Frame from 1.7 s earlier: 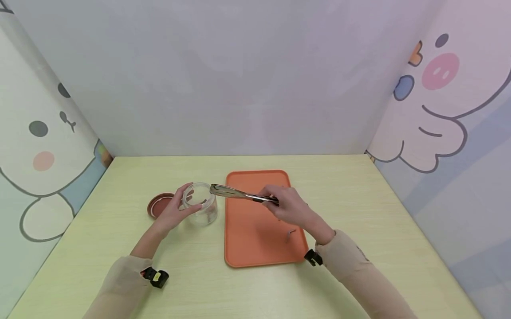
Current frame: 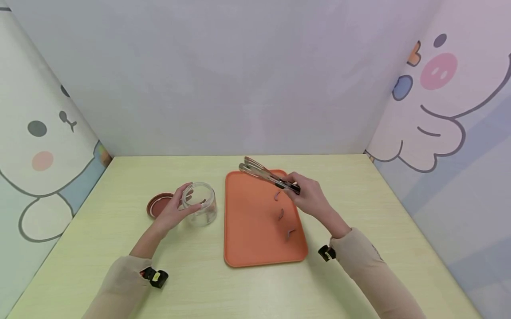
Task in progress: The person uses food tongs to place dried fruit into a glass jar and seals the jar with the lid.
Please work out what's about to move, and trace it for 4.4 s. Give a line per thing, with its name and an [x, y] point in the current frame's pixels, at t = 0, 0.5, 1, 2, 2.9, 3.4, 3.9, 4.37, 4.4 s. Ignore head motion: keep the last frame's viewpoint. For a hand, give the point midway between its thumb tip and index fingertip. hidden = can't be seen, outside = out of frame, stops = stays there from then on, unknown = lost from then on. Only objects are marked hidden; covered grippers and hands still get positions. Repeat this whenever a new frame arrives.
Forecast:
metal food tongs: [271, 177] [292, 185] [297, 204] [293, 204] [293, 203] [291, 196] [279, 195] [262, 194] [261, 193]
thin dried fruit strip: [277, 195] [277, 195] [277, 195] [275, 192] [268, 188] [263, 179] [249, 179] [227, 179] [225, 178]
right hand: [283, 187] [304, 196] [309, 213] [304, 216] [305, 213] [304, 208] [293, 208] [277, 207] [276, 206]

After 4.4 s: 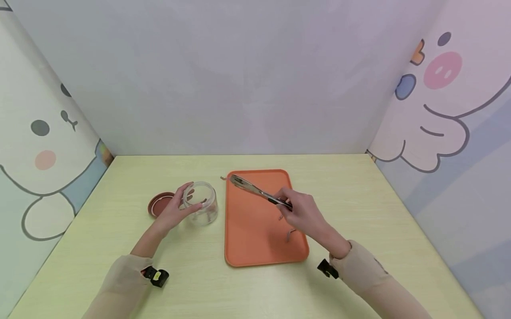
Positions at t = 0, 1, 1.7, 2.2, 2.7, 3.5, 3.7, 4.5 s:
metal food tongs: [261, 192] [230, 196] [265, 187] [295, 197] [308, 211] [306, 217] [304, 218] [308, 221]
thin dried fruit strip: [224, 178] [195, 184] hidden hidden hidden hidden hidden hidden
right hand: [276, 206] [245, 205] [278, 198] [310, 209] [322, 222] [319, 228] [317, 229] [320, 233]

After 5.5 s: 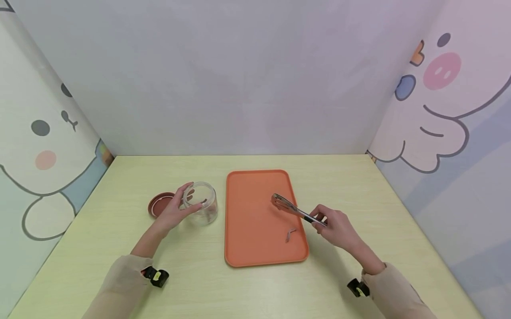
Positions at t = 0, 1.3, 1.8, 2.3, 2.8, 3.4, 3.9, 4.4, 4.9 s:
metal food tongs: [301, 213] [245, 187] [228, 189] [227, 191] [251, 190] [277, 202] [299, 213] [321, 222] [326, 225]
short dried fruit strip: [277, 206] [219, 182] [203, 185] hidden hidden hidden hidden hidden hidden
right hand: [313, 224] [260, 197] [243, 198] [242, 199] [265, 198] [290, 208] [312, 217] [336, 225] [341, 228]

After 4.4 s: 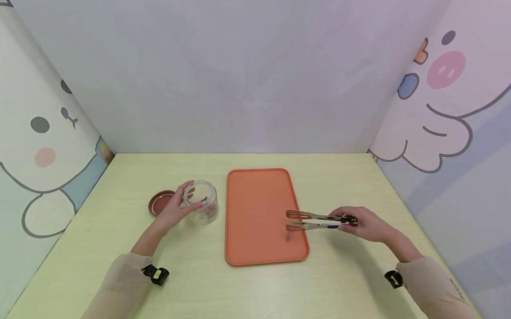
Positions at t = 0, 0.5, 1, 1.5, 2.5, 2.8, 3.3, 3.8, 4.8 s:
metal food tongs: [322, 222] [327, 225] [324, 227] [321, 228] [317, 203] [307, 200] [288, 198] [271, 193] [239, 187]
bent dried fruit strip: [290, 234] [290, 234] [288, 234] [284, 235] [280, 200] [270, 198] [250, 196] [234, 191] [201, 185]
right hand: [337, 225] [342, 227] [339, 232] [337, 233] [332, 209] [322, 207] [302, 205] [285, 200] [253, 193]

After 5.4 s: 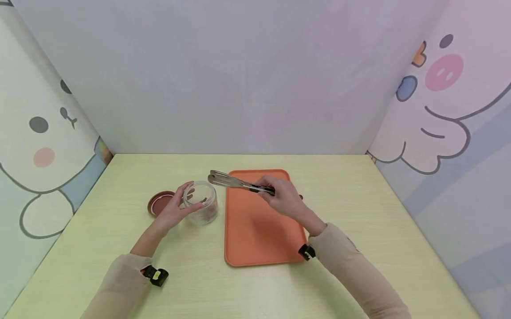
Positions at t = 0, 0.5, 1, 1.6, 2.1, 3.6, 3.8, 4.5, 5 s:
metal food tongs: [243, 184] [264, 181] [287, 179] [315, 184] [320, 197] [325, 217] stops
right hand: [256, 192] [276, 191] [296, 191] [318, 196] [324, 203] [327, 215] [328, 217] [330, 210] [316, 200]

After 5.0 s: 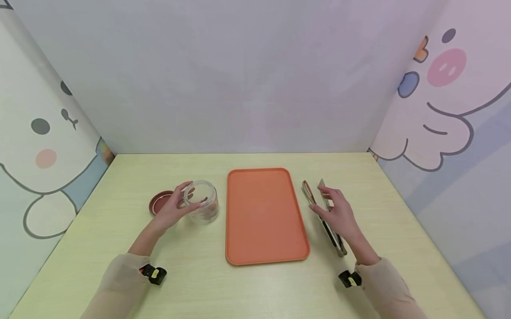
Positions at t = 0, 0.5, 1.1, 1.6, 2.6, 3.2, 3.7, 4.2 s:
left hand: [192, 195] [190, 195] [189, 195] [189, 195] [189, 195] [181, 189] [150, 189] unknown
right hand: [316, 198] [284, 196] [248, 190] [233, 189] [214, 198] [210, 199] [207, 201] [202, 203]

